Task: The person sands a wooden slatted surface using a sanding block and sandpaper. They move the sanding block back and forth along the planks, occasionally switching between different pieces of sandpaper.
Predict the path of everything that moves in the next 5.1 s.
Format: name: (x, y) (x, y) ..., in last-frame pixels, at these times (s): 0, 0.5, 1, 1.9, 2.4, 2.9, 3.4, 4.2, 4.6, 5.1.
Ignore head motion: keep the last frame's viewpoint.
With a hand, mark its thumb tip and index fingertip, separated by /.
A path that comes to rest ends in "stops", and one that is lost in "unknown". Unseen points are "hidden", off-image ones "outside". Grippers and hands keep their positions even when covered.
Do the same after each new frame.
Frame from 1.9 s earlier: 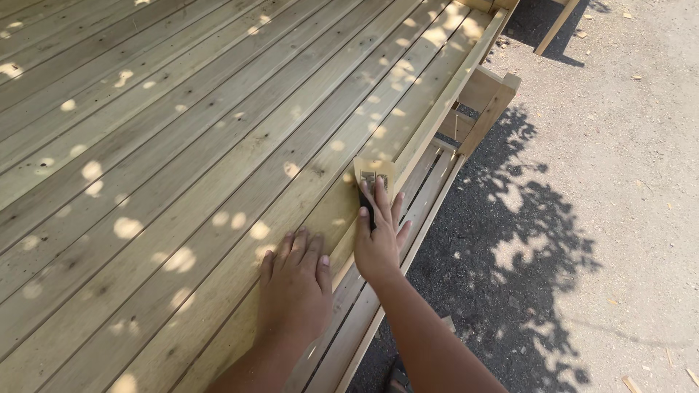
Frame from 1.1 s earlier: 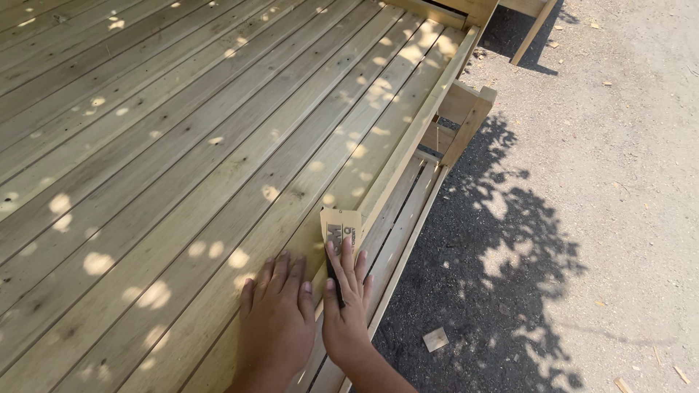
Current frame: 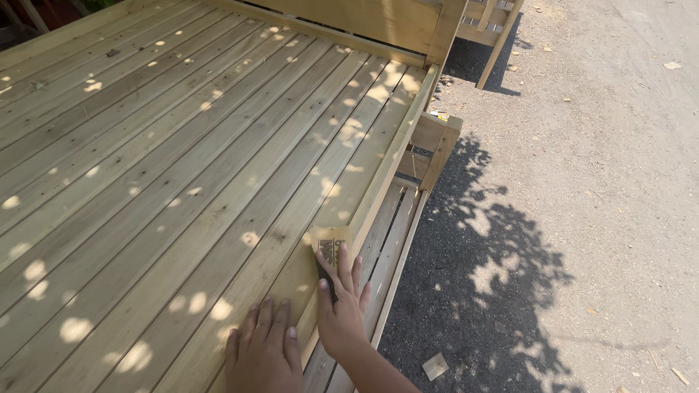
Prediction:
folded tan and black sandpaper: (331, 252) (316, 308) (357, 199) (425, 113) (420, 125) (408, 158) (397, 184) (427, 104) (378, 170) (425, 90)
left hand: (289, 330)/(282, 297) (288, 339)/(283, 315) (276, 283)/(270, 260) (360, 156)/(356, 136) (366, 148)/(360, 130) (368, 146)/(362, 127) (370, 141)/(363, 125) (366, 143)/(364, 132) (350, 165)/(344, 151) (349, 168)/(341, 148)
right hand: (324, 283)/(318, 257) (309, 353)/(307, 314) (348, 222)/(356, 203) (423, 105)/(401, 115) (418, 125)/(417, 125) (409, 148)/(393, 154) (404, 165)/(399, 171) (404, 118)/(411, 100) (360, 191)/(362, 171) (412, 98)/(410, 90)

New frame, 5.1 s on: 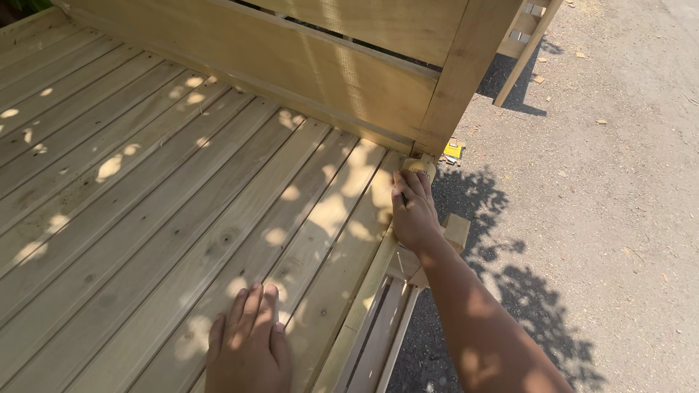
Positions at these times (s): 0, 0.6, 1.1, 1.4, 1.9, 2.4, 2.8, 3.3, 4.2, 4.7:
folded tan and black sandpaper: (415, 175) (307, 367) (307, 386) (329, 360) (340, 336) outside outside (334, 345) (332, 366) outside
left hand: (277, 325)/(267, 287) (228, 371)/(230, 334) outside outside outside outside outside outside/(276, 353) (265, 387)/(275, 340) (266, 388)/(276, 340)
right hand: (394, 189)/(394, 170) outside/(281, 374) outside/(287, 386) (293, 391)/(316, 344) (309, 353)/(331, 310) outside outside (327, 374)/(315, 344) (326, 378)/(333, 339) outside/(328, 355)

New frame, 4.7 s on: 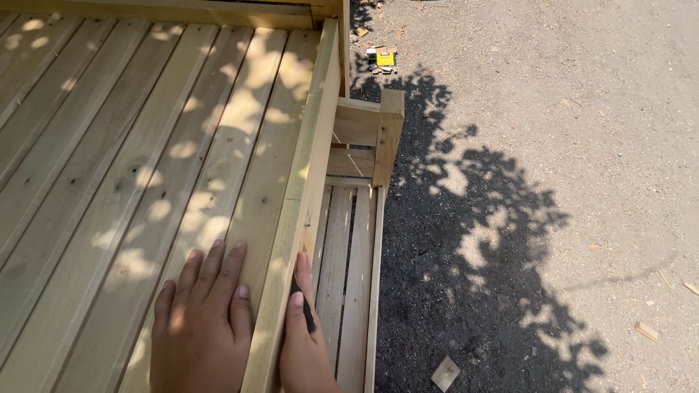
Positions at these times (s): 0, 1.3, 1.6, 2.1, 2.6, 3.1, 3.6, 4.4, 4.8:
folded tan and black sandpaper: (304, 278) (328, 195) (303, 338) (324, 189) outside outside outside (306, 374) outside
left hand: (242, 287)/(236, 244) (239, 289)/(236, 244) (240, 288)/(236, 243) (237, 277)/(233, 236) (226, 308)/(231, 265) outside outside outside outside
right hand: (299, 283)/(301, 247) (321, 197)/(318, 184) (300, 355)/(304, 315) (319, 192)/(319, 171) outside/(275, 375) outside outside/(289, 382) (301, 386)/(307, 344) outside

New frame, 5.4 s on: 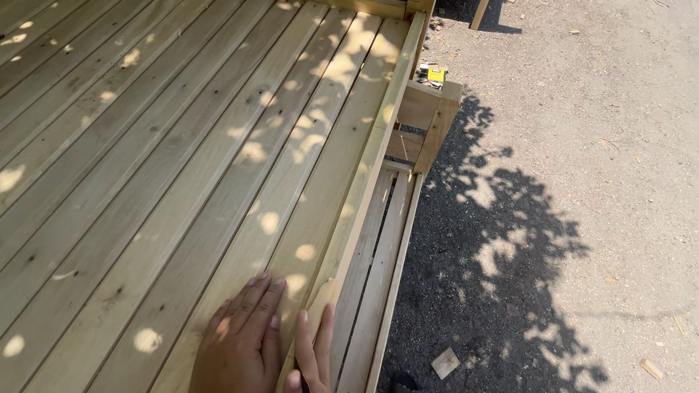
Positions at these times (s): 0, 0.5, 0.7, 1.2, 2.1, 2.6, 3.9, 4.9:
folded tan and black sandpaper: (315, 317) (340, 254) (345, 246) (385, 84) outside outside outside outside
left hand: (273, 316)/(277, 279) (279, 312)/(283, 274) (282, 314)/(286, 279) (267, 316)/(263, 278) outside outside outside outside
right hand: (298, 346)/(302, 298) (302, 296)/(314, 247) (324, 289)/(327, 244) (374, 100)/(371, 73) outside outside outside outside

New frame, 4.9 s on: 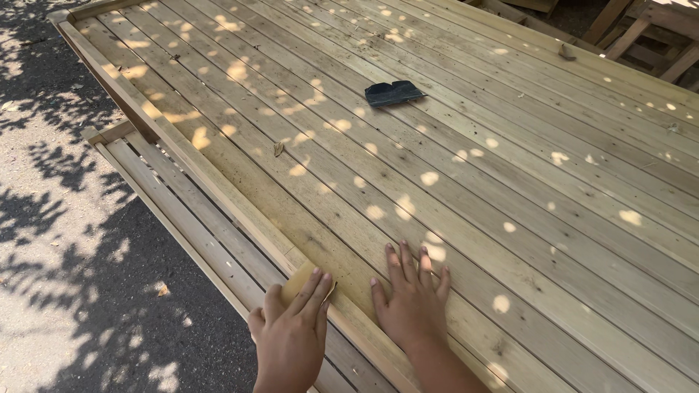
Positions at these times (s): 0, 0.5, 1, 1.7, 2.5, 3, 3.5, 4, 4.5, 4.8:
folded tan and black sandpaper: (301, 287) (303, 274) (298, 272) (299, 277) (313, 286) (271, 256) (281, 272) (300, 291) (266, 244) outside
left hand: (328, 297)/(328, 267) (325, 292)/(328, 266) (330, 287)/(329, 271) (335, 289)/(334, 273) (339, 295)/(341, 270) (321, 271)/(322, 250) (325, 270)/(326, 246) (354, 292)/(353, 266) (292, 243)/(295, 224) outside
right hand: (374, 281)/(389, 244) (376, 280)/(389, 244) (377, 279)/(391, 246) (376, 278)/(390, 245) (390, 277)/(396, 251) (428, 314)/(425, 287) (465, 351)/(463, 321) (491, 359)/(472, 330) (551, 366)/(514, 337) (615, 373)/(578, 350)

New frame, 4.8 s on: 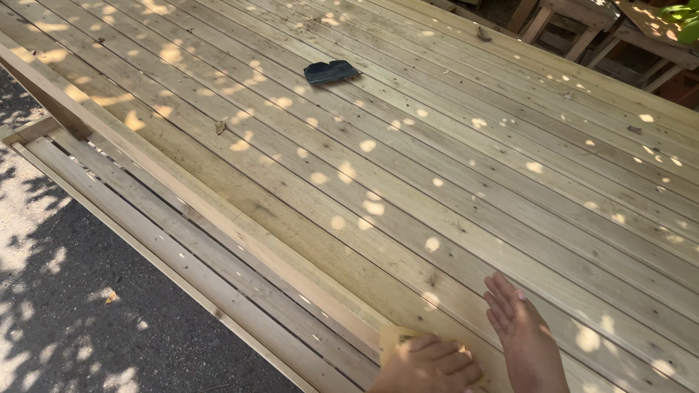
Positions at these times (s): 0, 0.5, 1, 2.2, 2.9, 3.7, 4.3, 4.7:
folded tan and black sandpaper: (413, 347) (352, 248) (243, 196) (379, 317) (301, 257) (341, 277) (215, 199) (192, 184)
left hand: (470, 368)/(475, 344) (339, 254)/(348, 256) (211, 156)/(246, 171) (378, 342)/(396, 321) (293, 265)/(304, 264) (350, 311)/(368, 294) (241, 220)/(255, 204) (224, 202)/(242, 189)
right hand: (521, 288)/(497, 279) (410, 248)/(386, 243) (264, 234)/(265, 222) (459, 360)/(462, 331) (414, 328)/(417, 324) (455, 356)/(455, 336) (429, 335)/(453, 325) (405, 311)/(432, 297)

